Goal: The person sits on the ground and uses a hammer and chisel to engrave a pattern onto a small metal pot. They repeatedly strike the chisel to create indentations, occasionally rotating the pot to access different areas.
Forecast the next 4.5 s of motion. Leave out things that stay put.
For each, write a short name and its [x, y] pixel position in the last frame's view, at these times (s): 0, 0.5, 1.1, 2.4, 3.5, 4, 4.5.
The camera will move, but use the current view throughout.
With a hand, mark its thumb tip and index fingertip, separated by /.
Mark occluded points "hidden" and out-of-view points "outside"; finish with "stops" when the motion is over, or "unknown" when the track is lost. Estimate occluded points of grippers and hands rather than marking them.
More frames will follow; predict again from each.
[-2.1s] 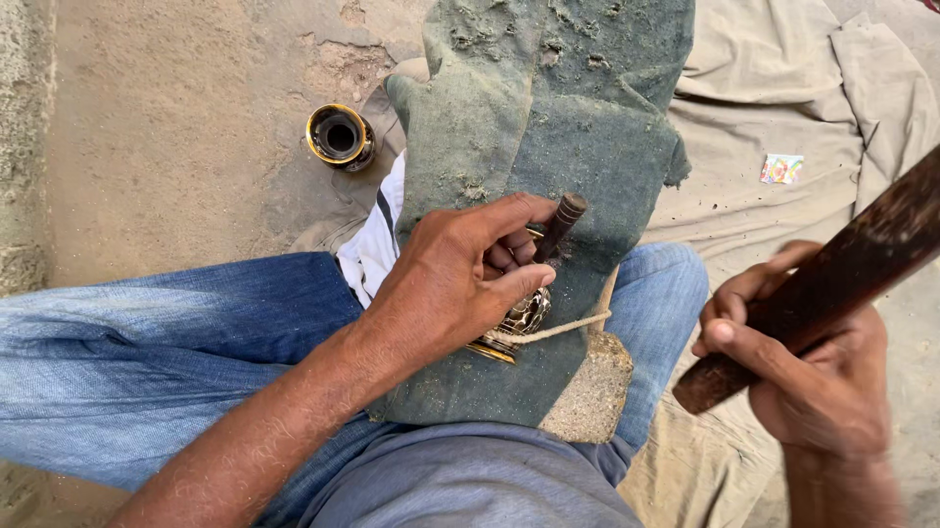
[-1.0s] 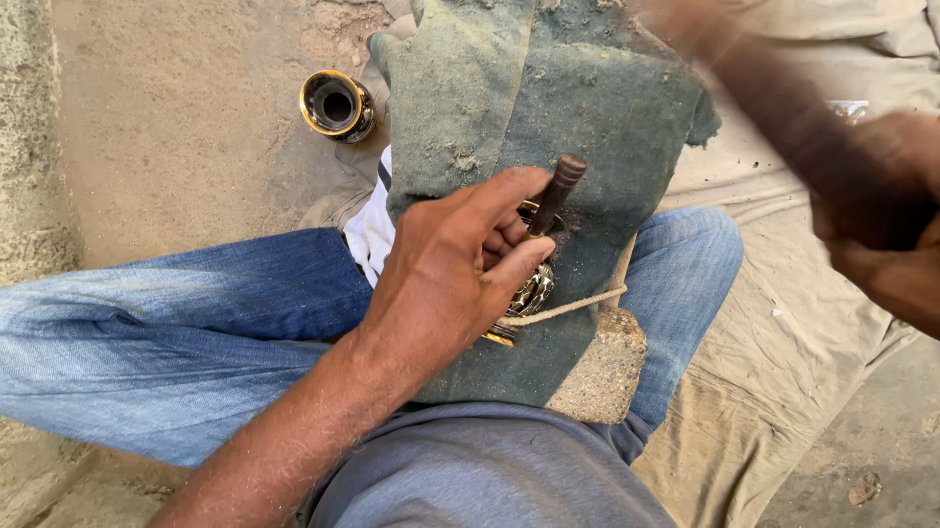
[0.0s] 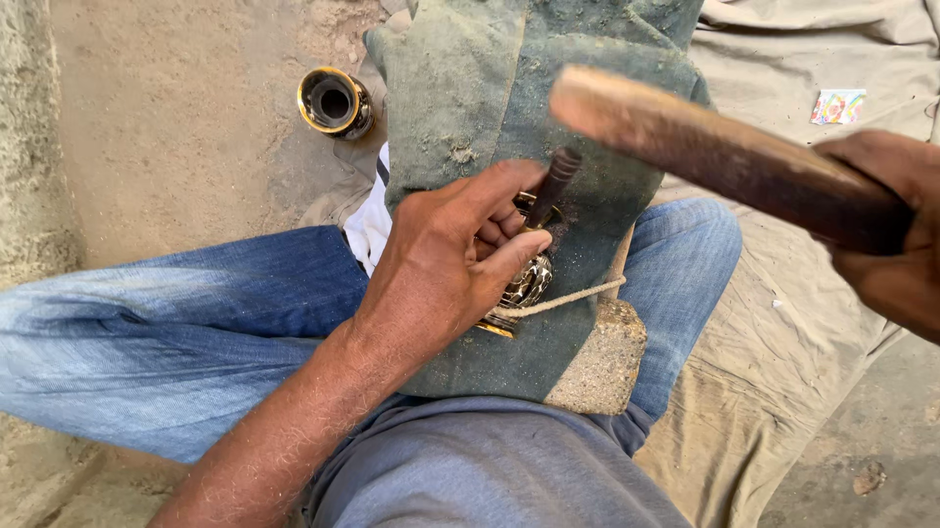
dark wooden mallet stick: [727, 158] [878, 114] [817, 150] [807, 188] [731, 79] [720, 115] outside
dark metal chisel: [549, 191] [554, 193] [555, 202] [527, 176] stops
left hand: [543, 244]/[544, 172] [545, 249]/[545, 167] [539, 257]/[553, 177] [526, 233]/[534, 163] [522, 228]/[516, 153] stops
right hand: [826, 237]/[806, 183] [834, 233]/[827, 171] [788, 255]/[804, 229] [748, 291]/[774, 241] [799, 162]/[802, 85] [818, 192]/[809, 130] [810, 133]/[839, 90]

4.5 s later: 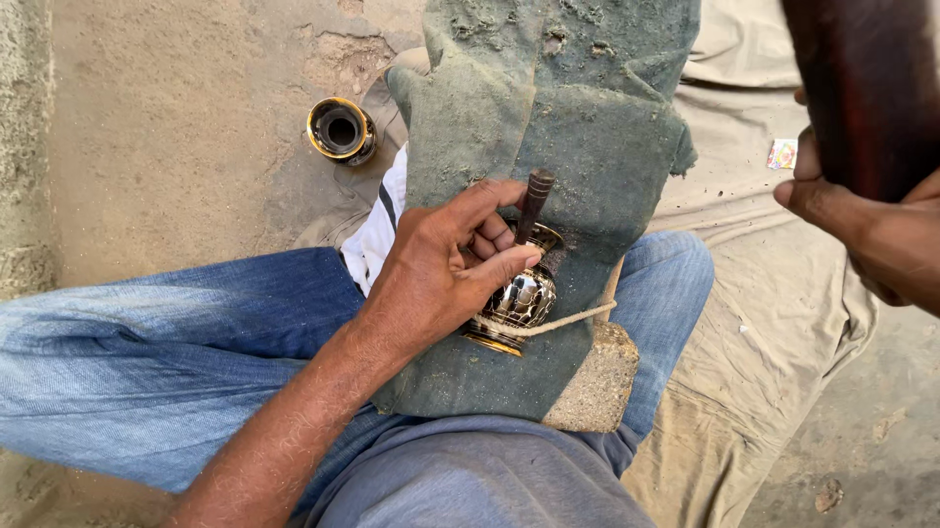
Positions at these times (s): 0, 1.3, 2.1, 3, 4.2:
dark wooden mallet stick: [867, 81] [858, 237] [777, 246] [726, 307] [766, 214]
dark metal chisel: [530, 210] [577, 236] [584, 244] [603, 288] [601, 256]
left hand: [532, 260]/[530, 192] [566, 282]/[580, 223] [567, 289]/[580, 239] [586, 309]/[613, 267] [574, 294]/[599, 240]
right hand: [774, 183]/[796, 148] [778, 277]/[823, 208] [712, 341]/[732, 311] [717, 382]/[752, 330] [727, 301]/[749, 287]

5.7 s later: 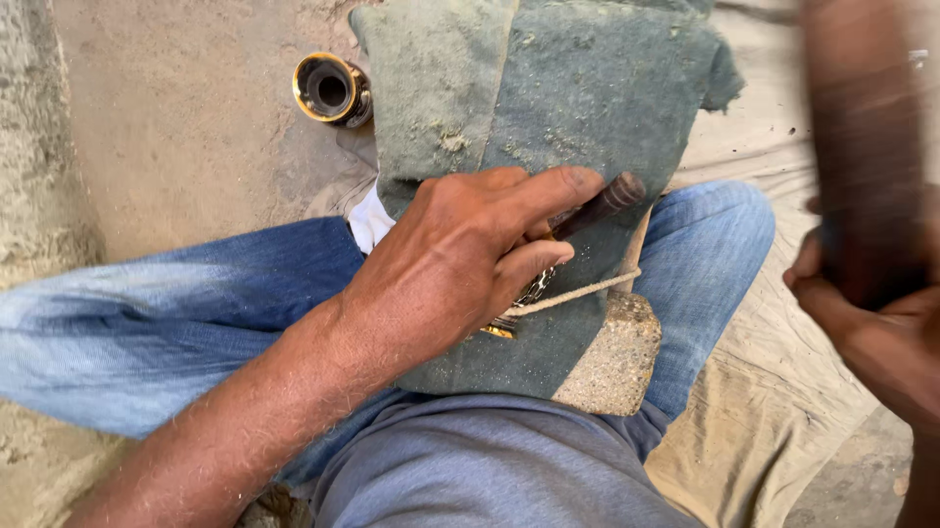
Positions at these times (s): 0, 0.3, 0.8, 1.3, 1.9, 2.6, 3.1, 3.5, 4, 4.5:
dark wooden mallet stick: [867, 147] [896, 177] [886, 136] [811, 150] [929, 231] [914, 120] [758, 199] [938, 158] [915, 162] [748, 307]
dark metal chisel: [595, 210] [589, 204] [588, 207] [593, 195] [592, 196] [591, 198] [593, 203] [590, 203] [591, 194] [457, 258]
left hand: [573, 260]/[600, 174] [560, 257]/[581, 189] [562, 259]/[584, 185] [565, 250]/[591, 167] [569, 255]/[592, 176] [568, 250]/[593, 164] [567, 255]/[591, 169] [564, 253]/[587, 169] [566, 253]/[587, 187] [455, 308]/[447, 250]
right hand: [796, 273]/[810, 244] [800, 259]/[820, 268] [785, 249]/[802, 226] [804, 271]/[836, 242] [830, 248]/[862, 196] [802, 252]/[833, 208] [794, 266]/[823, 235] [804, 267]/[841, 206] [816, 256]/[846, 228] [692, 336]/[710, 301]

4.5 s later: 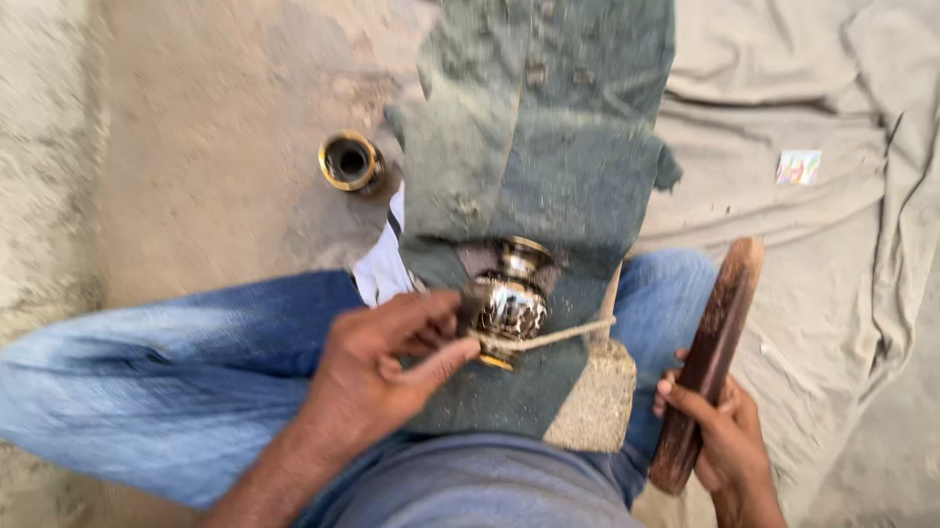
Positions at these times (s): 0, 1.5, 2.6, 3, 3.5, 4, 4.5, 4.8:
dark wooden mallet stick: [709, 359] [594, 273] [574, 276] [573, 269] [797, 261] [795, 274] [731, 230] [664, 234]
dark metal chisel: [468, 308] [443, 293] [464, 248] [463, 222] [559, 261] [575, 259] [578, 268] [554, 265]
small engraved black and gold pot: [510, 302] [504, 307] [498, 298] [496, 296] [519, 324] stops
left hand: [466, 351]/[460, 301] [465, 334]/[462, 297] [482, 288]/[477, 253] [499, 260]/[493, 223] [556, 301]/[560, 238] [563, 300]/[575, 240] [567, 301]/[580, 244] [555, 300]/[553, 252]
right hand: [664, 386]/[677, 355] [554, 348]/[573, 280] [540, 328]/[561, 272] [535, 323]/[554, 267] [710, 347]/[749, 295] [713, 331]/[739, 294] [723, 313]/[728, 252] [726, 293]/[735, 240]

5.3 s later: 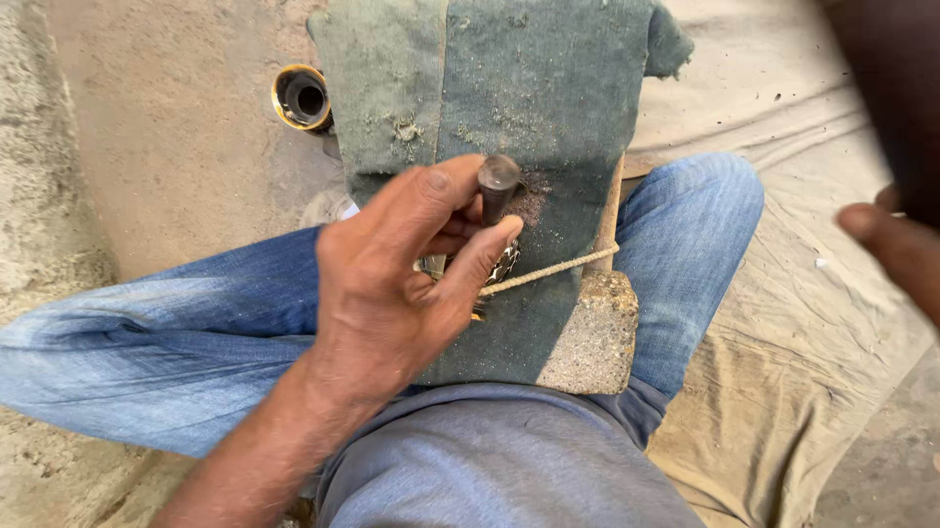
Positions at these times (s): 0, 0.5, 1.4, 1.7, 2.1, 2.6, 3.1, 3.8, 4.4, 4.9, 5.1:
dark wooden mallet stick: [896, 95] [806, 166] [735, 212] [858, 115] [913, 111] [899, 232] [895, 195] [740, 73] [613, 72] [637, 13] outside
dark metal chisel: [496, 191] [558, 198] [550, 191] [552, 186] [549, 179] [502, 156] [453, 167] [458, 164] [468, 171] stops
left hand: [517, 223]/[504, 158] [533, 249]/[546, 182] [532, 240]/[549, 172] [527, 235]/[546, 164] [527, 230]/[544, 167] [504, 224]/[492, 122] [469, 230]/[449, 164] [472, 223]/[442, 145] [476, 228]/[451, 150] [480, 235]/[459, 153] [480, 231]/[457, 146]
right hand: [832, 201]/[859, 149] [746, 289]/[786, 206] [773, 276]/[790, 179] [778, 267]/[804, 159] [767, 252]/[792, 147] [767, 274]/[840, 194] [751, 297]/[804, 182] [829, 148]/[859, 130] [714, 138]/outside [688, 141]/[665, 35] [678, 145]/[641, 4]

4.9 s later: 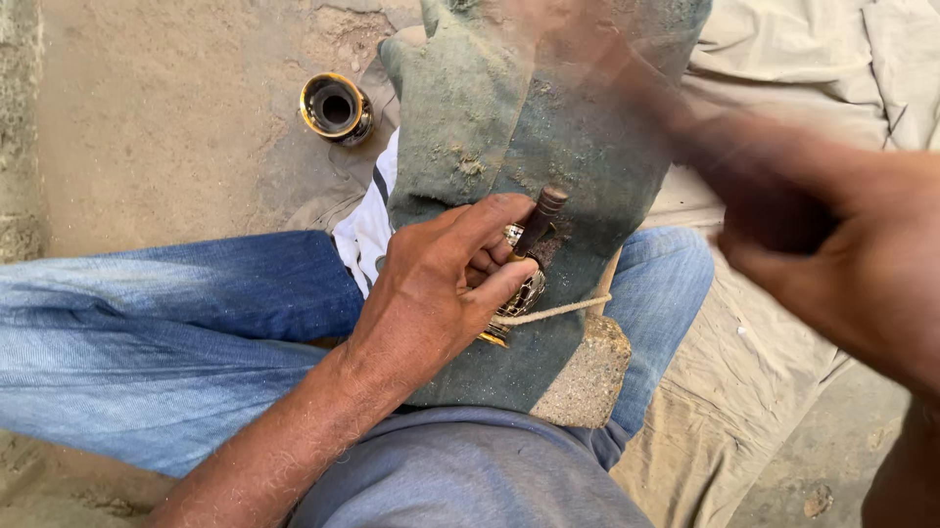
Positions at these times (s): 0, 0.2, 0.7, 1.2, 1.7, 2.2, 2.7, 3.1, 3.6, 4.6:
dark wooden mallet stick: [683, 132] [822, 129] [824, 156] [795, 237] [869, 236] [824, 193] [890, 258] [795, 208] [822, 211] [790, 256]
dark metal chisel: [538, 221] [544, 222] [547, 227] [553, 234] [575, 222] [574, 219] [578, 222] [580, 226] [578, 227] [589, 230]
left hand: [532, 277]/[529, 207] [537, 274]/[535, 202] [533, 279]/[540, 205] [532, 281]/[547, 213] [556, 272]/[579, 209] [548, 271]/[569, 206] [549, 271]/[573, 211] [550, 272]/[583, 202] [552, 273]/[588, 201] [555, 279]/[593, 214]
right hand: [705, 232]/[701, 153] [707, 236]/[704, 135] [775, 297]/[808, 245] [782, 328]/[804, 276] [772, 313]/[836, 224] [758, 312]/[786, 242] [782, 316]/[808, 275] [776, 335]/[793, 250] [763, 333]/[786, 269] [760, 335]/[788, 278]

